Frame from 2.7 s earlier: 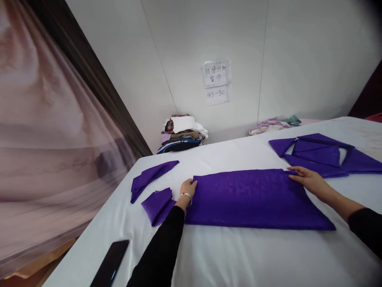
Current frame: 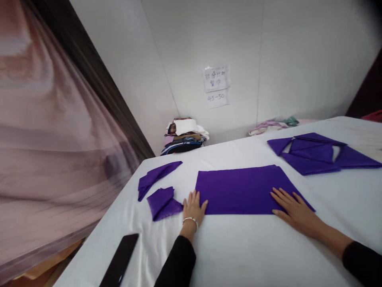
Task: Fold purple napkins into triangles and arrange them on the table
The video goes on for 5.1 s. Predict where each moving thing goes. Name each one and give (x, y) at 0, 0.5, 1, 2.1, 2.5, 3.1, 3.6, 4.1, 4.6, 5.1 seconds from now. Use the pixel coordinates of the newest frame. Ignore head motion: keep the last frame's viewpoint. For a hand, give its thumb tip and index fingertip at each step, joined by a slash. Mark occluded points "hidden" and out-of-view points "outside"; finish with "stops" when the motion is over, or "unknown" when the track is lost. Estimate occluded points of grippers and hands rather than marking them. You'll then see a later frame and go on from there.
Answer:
purple cloth napkin: (244, 191) (239, 189) (238, 212) (240, 213) (241, 214) (245, 213) stops
left hand: (206, 201)/(199, 192) (198, 200)/(194, 195) (187, 228)/(182, 219) (191, 209)/(189, 203) (197, 208)/(195, 200) (195, 198)/(191, 197) (192, 199)/(192, 202) (191, 200)/(189, 200) (225, 205)/(214, 194) (200, 216)/(189, 206)

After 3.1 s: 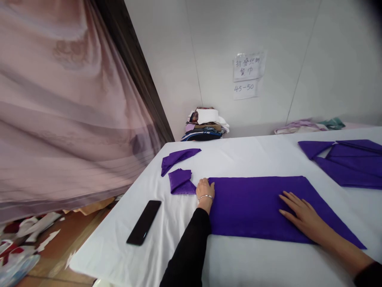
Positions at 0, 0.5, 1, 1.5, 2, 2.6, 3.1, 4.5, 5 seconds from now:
left hand: (211, 183)/(208, 182) (209, 183)/(208, 187) (208, 184)/(206, 184) (242, 195)/(231, 183) (216, 200)/(206, 189) (233, 211)/(225, 196) (219, 198)/(211, 187) (216, 182)/(211, 175) (228, 183)/(220, 175)
right hand: (280, 212)/(277, 196) (283, 214)/(280, 199) (284, 214)/(280, 200) (258, 216)/(253, 200) (312, 221)/(300, 213) (267, 216)/(262, 200) (294, 204)/(292, 189) (303, 178)/(302, 183) (270, 181)/(269, 171)

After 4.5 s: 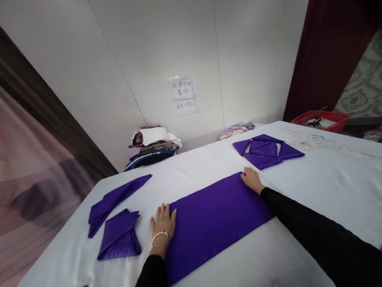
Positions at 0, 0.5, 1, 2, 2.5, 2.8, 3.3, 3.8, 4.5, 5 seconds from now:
left hand: (174, 211)/(167, 204) (186, 207)/(177, 200) (172, 213)/(161, 207) (176, 246)/(164, 233) (188, 239)/(180, 226) (166, 245)/(158, 234) (182, 211)/(171, 206) (175, 215)/(167, 210) (165, 261)/(159, 245) (173, 277)/(185, 247)
right hand: (242, 175)/(243, 178) (220, 188)/(219, 178) (230, 184)/(231, 174) (244, 212)/(241, 195) (239, 216)/(235, 200) (255, 205)/(249, 197) (215, 202)/(213, 190) (227, 192)/(228, 182) (267, 202)/(261, 190) (244, 242)/(232, 228)

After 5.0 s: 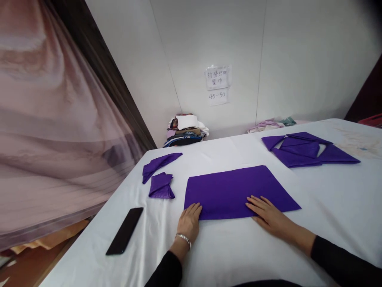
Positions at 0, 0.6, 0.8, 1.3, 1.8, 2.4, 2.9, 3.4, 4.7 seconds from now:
purple cloth napkin: (234, 192) (234, 195) (233, 197) (236, 195) (256, 188) (260, 188) (260, 187) (260, 187) (255, 187)
left hand: (192, 220)/(203, 207) (190, 230)/(202, 221) (184, 233)/(196, 221) (201, 220)/(211, 216) (244, 200)/(253, 194) (252, 225)/(255, 212) (248, 218)/(253, 219) (246, 215)/(251, 219) (245, 218)/(241, 198)
right hand: (253, 218)/(244, 206) (250, 215)/(234, 211) (250, 218)/(235, 211) (216, 236)/(213, 207) (257, 187)/(254, 182) (289, 192)/(286, 186) (288, 193)/(285, 184) (292, 194)/(287, 185) (237, 221)/(226, 199)

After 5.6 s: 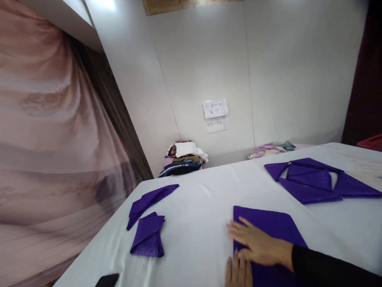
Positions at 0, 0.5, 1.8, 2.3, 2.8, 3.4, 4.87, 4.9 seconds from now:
purple cloth napkin: (267, 238) (267, 238) (257, 257) (253, 263) stops
left hand: (242, 271)/(250, 261) outside/(251, 258) outside/(253, 283) outside/(257, 285) (231, 263)/(220, 243) (235, 282)/(232, 255) (238, 285)/(233, 256) (237, 281)/(231, 253)
right hand: (243, 252)/(230, 228) (247, 209)/(244, 200) outside/(272, 257) (262, 281)/(249, 248) (224, 235)/(221, 218) (258, 233)/(253, 217) (268, 258)/(267, 261) (266, 254)/(267, 257)

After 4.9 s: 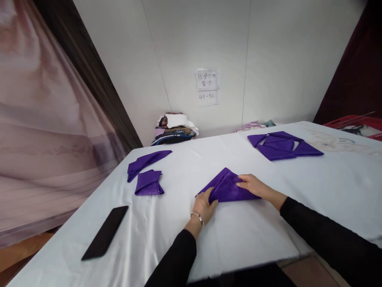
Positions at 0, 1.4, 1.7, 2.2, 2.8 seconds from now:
purple cloth napkin: (228, 187) (233, 195) (234, 199) (233, 202) (234, 199)
left hand: (216, 201)/(213, 188) (227, 225)/(233, 218) (234, 237)/(234, 219) (221, 221)/(227, 217) (222, 217)/(228, 219)
right hand: (237, 185)/(237, 187) (248, 225)/(237, 220) (248, 234)/(236, 218) (250, 182)/(251, 184) (251, 179)/(251, 183)

